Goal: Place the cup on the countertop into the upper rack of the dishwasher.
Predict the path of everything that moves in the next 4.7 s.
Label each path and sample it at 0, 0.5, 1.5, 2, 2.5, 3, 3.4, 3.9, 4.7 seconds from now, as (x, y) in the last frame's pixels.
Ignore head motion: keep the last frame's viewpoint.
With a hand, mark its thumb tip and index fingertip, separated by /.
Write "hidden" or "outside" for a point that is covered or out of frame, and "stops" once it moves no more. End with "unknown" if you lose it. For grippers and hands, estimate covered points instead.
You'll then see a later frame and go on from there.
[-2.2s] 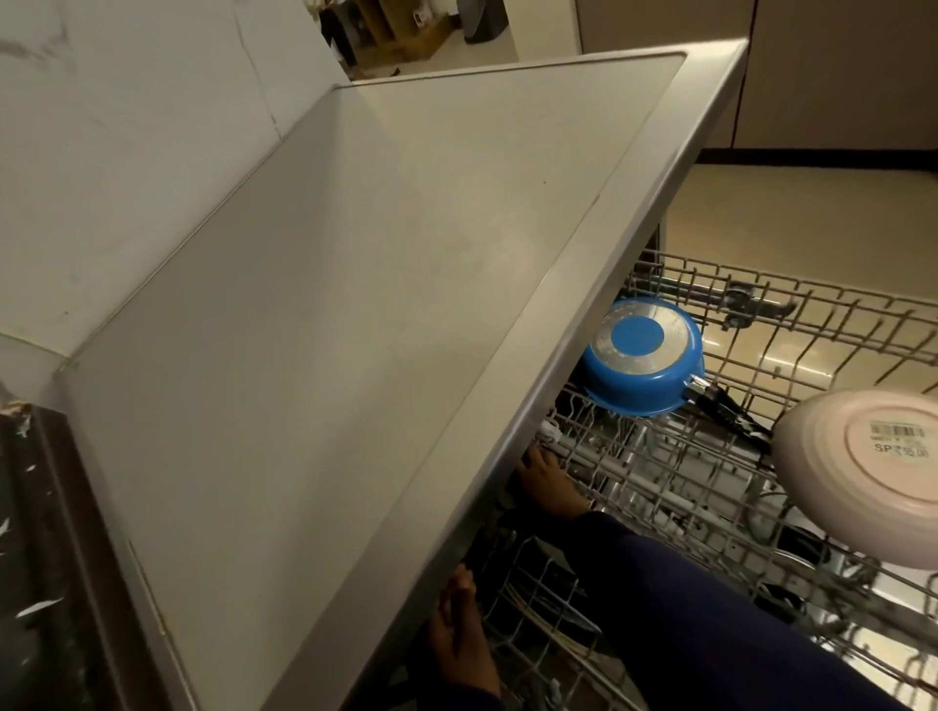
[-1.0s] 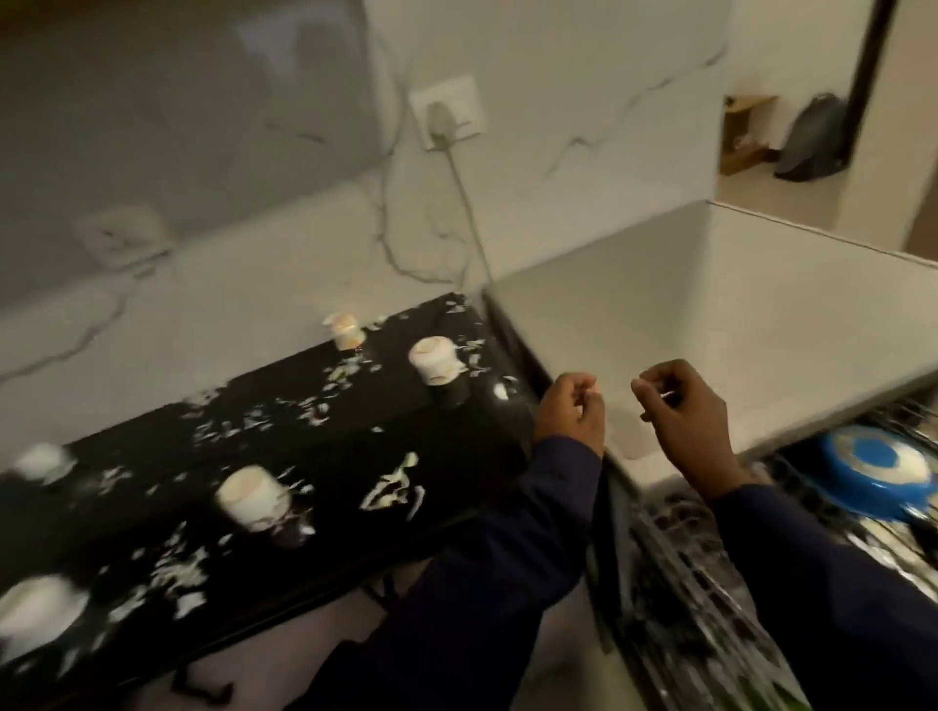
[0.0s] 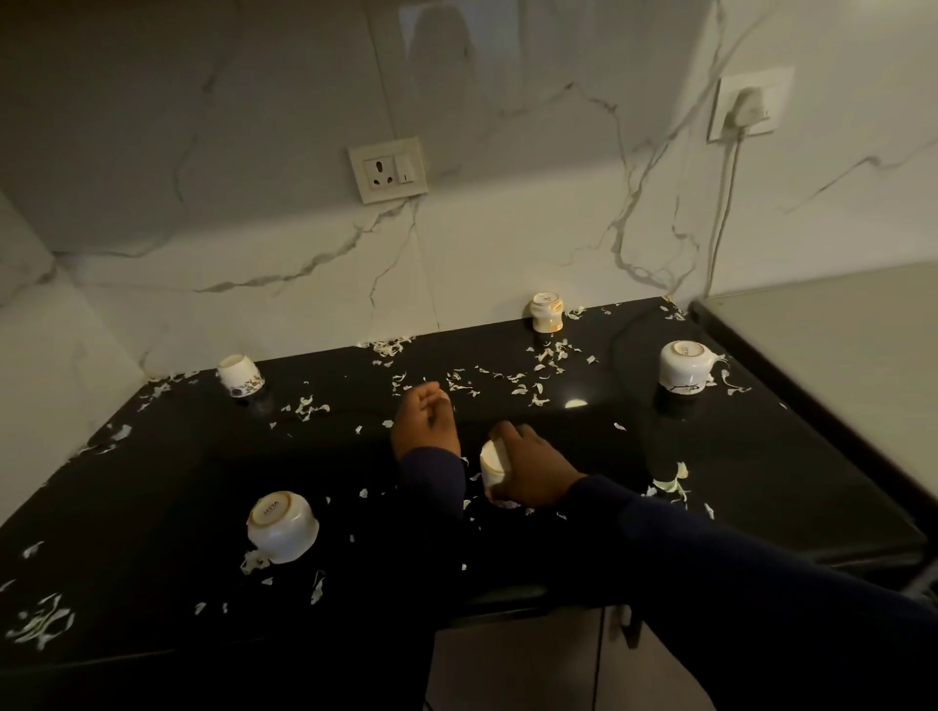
white floral mug: (498, 471) (642, 456) outside outside outside outside outside outside outside
left hand: (437, 393)/(428, 383) (600, 378)/(598, 368) outside outside outside outside outside outside outside
right hand: (487, 493)/(489, 430) (625, 487)/(637, 416) outside outside outside outside outside outside outside

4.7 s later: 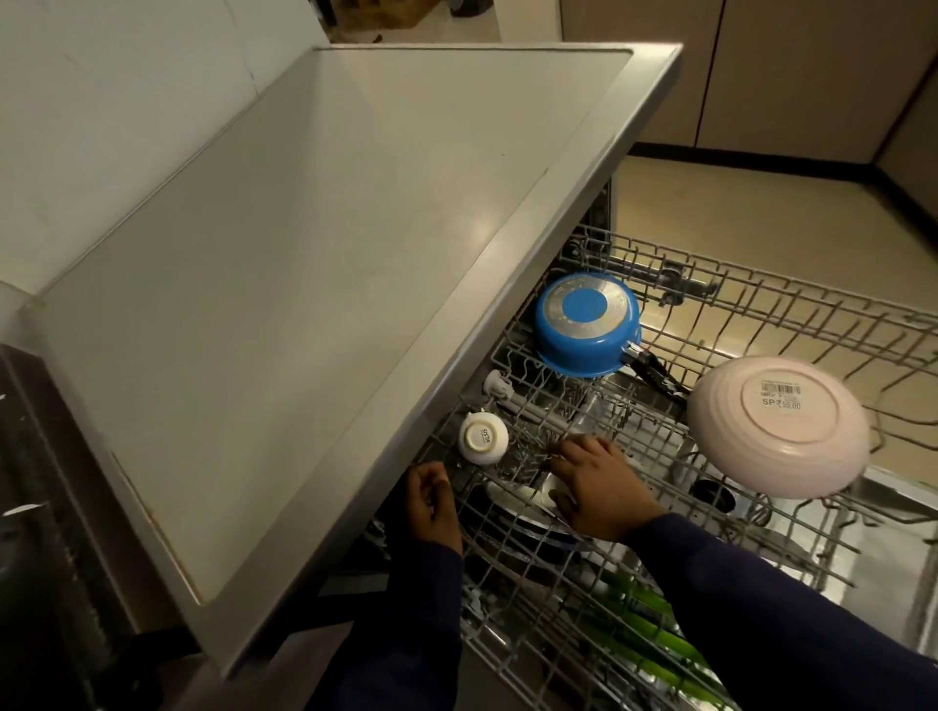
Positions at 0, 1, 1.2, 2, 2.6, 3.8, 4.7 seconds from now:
white floral mug: (554, 491) (568, 460) (574, 474) (531, 467) (523, 475) hidden hidden
left hand: (435, 470)/(439, 461) (435, 473)/(435, 462) (438, 476)/(439, 466) (443, 475)/(444, 464) (436, 476)/(440, 465) (425, 474)/(432, 464) (428, 466)/(416, 448)
right hand: (547, 494)/(533, 459) (553, 458)/(580, 444) (603, 418)/(572, 430) (526, 483)/(529, 442) (503, 485)/(528, 441) (477, 455)/(460, 414) (488, 471)/(479, 408)

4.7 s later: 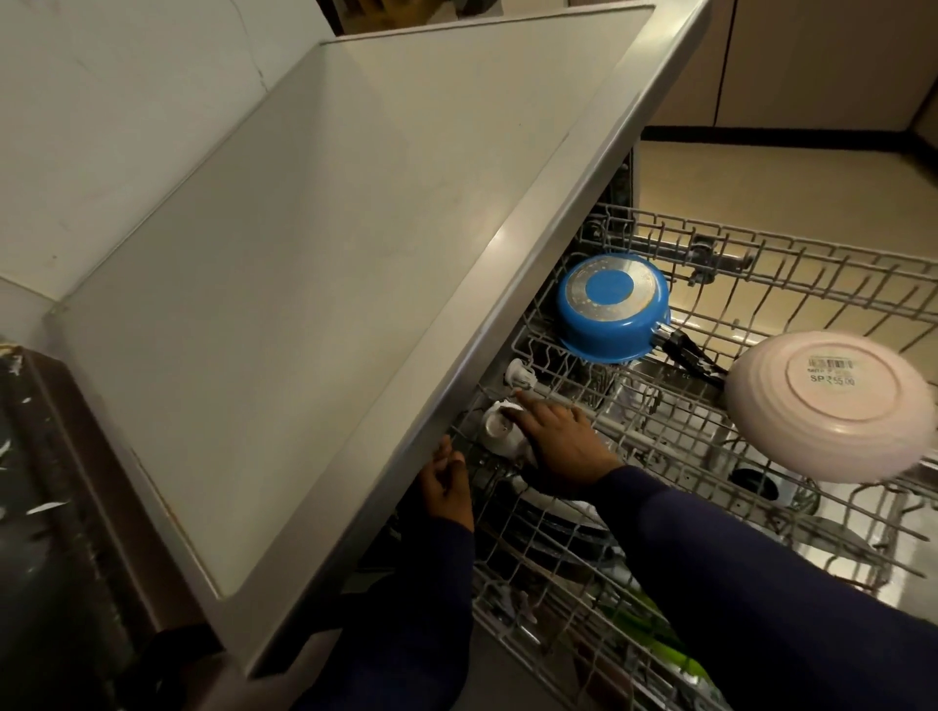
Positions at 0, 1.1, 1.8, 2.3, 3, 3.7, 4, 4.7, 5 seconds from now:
white gold-ringed teacup: hidden outside outside outside outside outside outside (633, 478) (605, 476)
right hand: (515, 463)/(503, 398) outside unknown

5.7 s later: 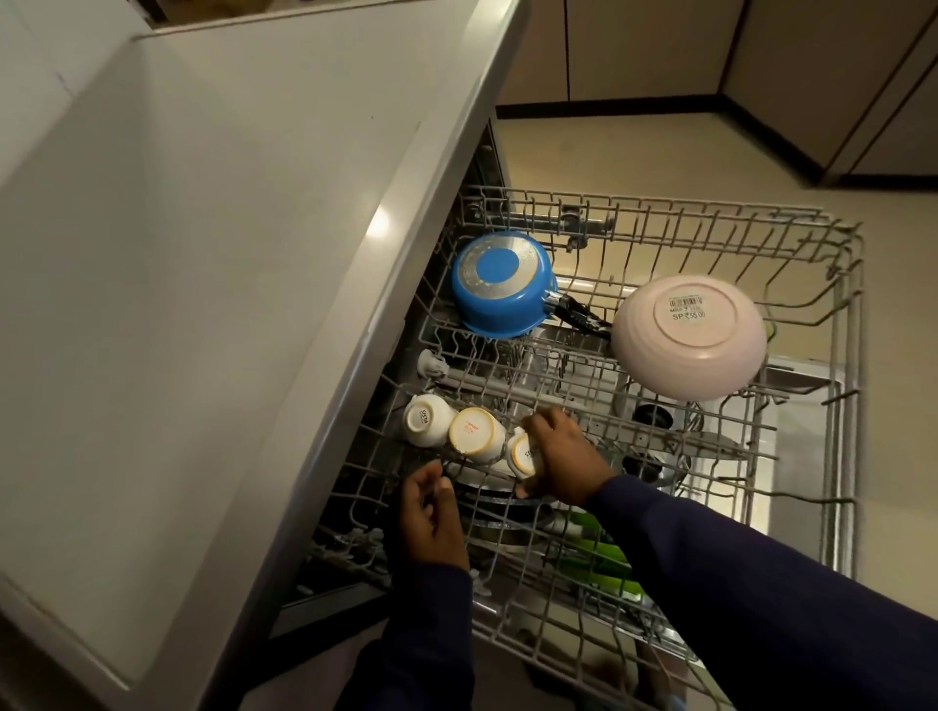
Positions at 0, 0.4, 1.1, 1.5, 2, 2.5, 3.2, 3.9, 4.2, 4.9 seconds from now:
round white gold-ringed teacup: outside outside outside outside outside outside outside outside (632, 511) (607, 469)
left hand: (439, 480)/(435, 462) (451, 473)/(447, 454) outside unknown
right hand: (518, 492)/(519, 419) (520, 485)/(524, 406) outside outside outside outside outside outside (598, 593)/(581, 385) (589, 502)/(591, 422)

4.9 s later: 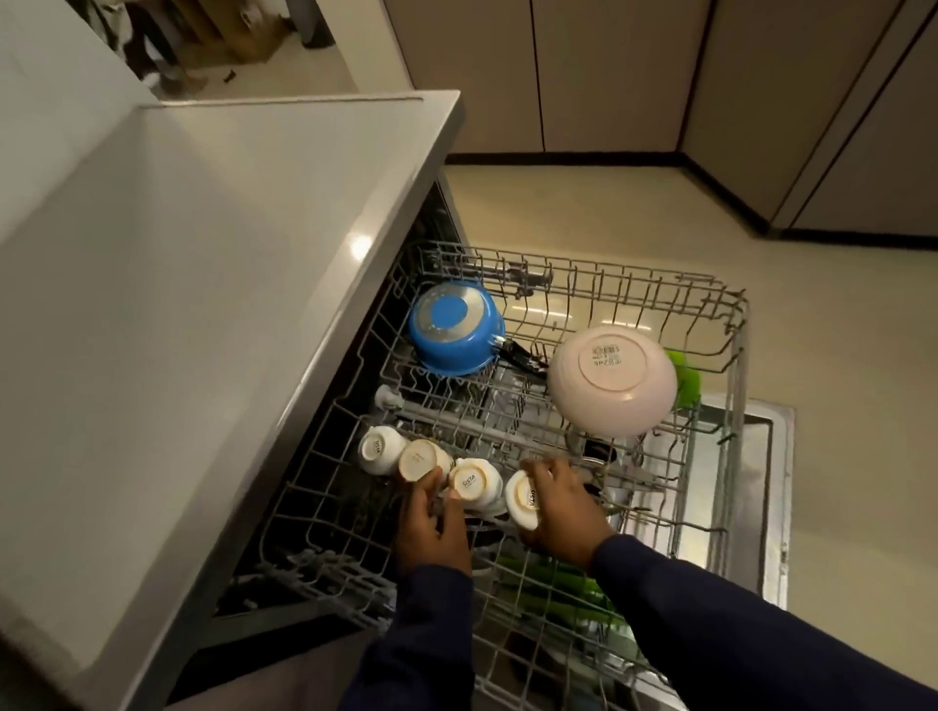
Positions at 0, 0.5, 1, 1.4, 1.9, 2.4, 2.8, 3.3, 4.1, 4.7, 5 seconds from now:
left hand: (449, 493)/(438, 470) (452, 506)/(442, 484) (447, 499)/(439, 478) (315, 534)/(328, 474) outside unknown
right hand: (512, 528)/(519, 456) (513, 538)/(511, 467) (504, 526)/(519, 453) (369, 526)/(377, 480) outside outside outside outside outside outside outside

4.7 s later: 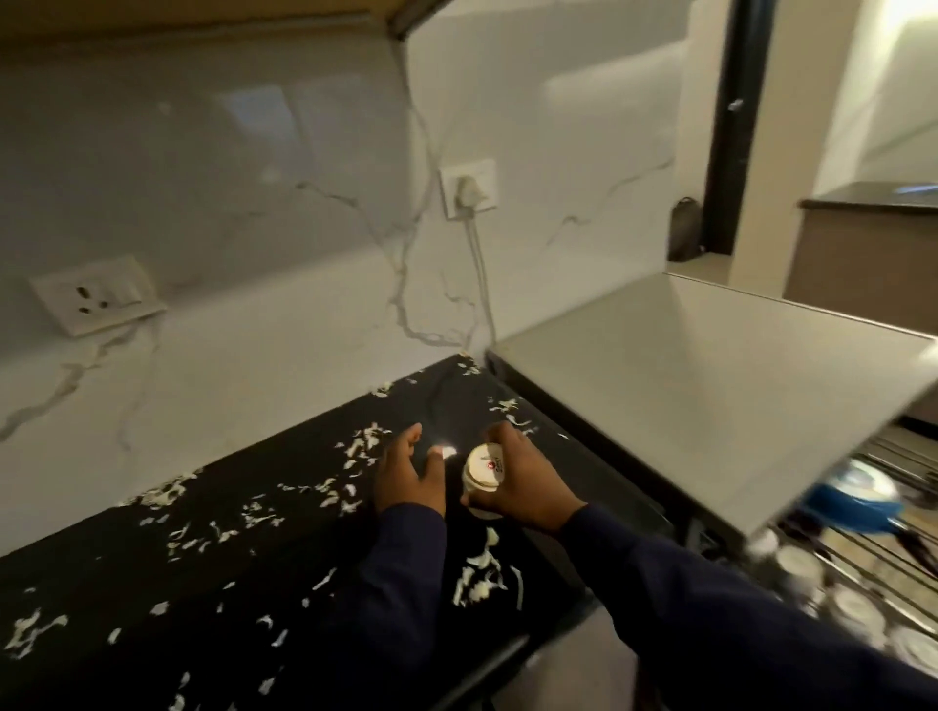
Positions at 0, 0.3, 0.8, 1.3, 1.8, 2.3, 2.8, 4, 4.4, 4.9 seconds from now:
white and orange cup: (485, 475) (622, 487) outside outside outside outside outside hidden hidden hidden
left hand: (433, 450)/(419, 427) (589, 458)/(574, 430) (924, 487)/(901, 462) outside outside outside/(931, 616) (937, 609)/(934, 594) (112, 545)/(107, 519) outside outside
right hand: (461, 497)/(481, 435) (609, 513)/(633, 443) outside outside outside outside outside (298, 495)/(299, 469) (37, 603)/(33, 562) outside

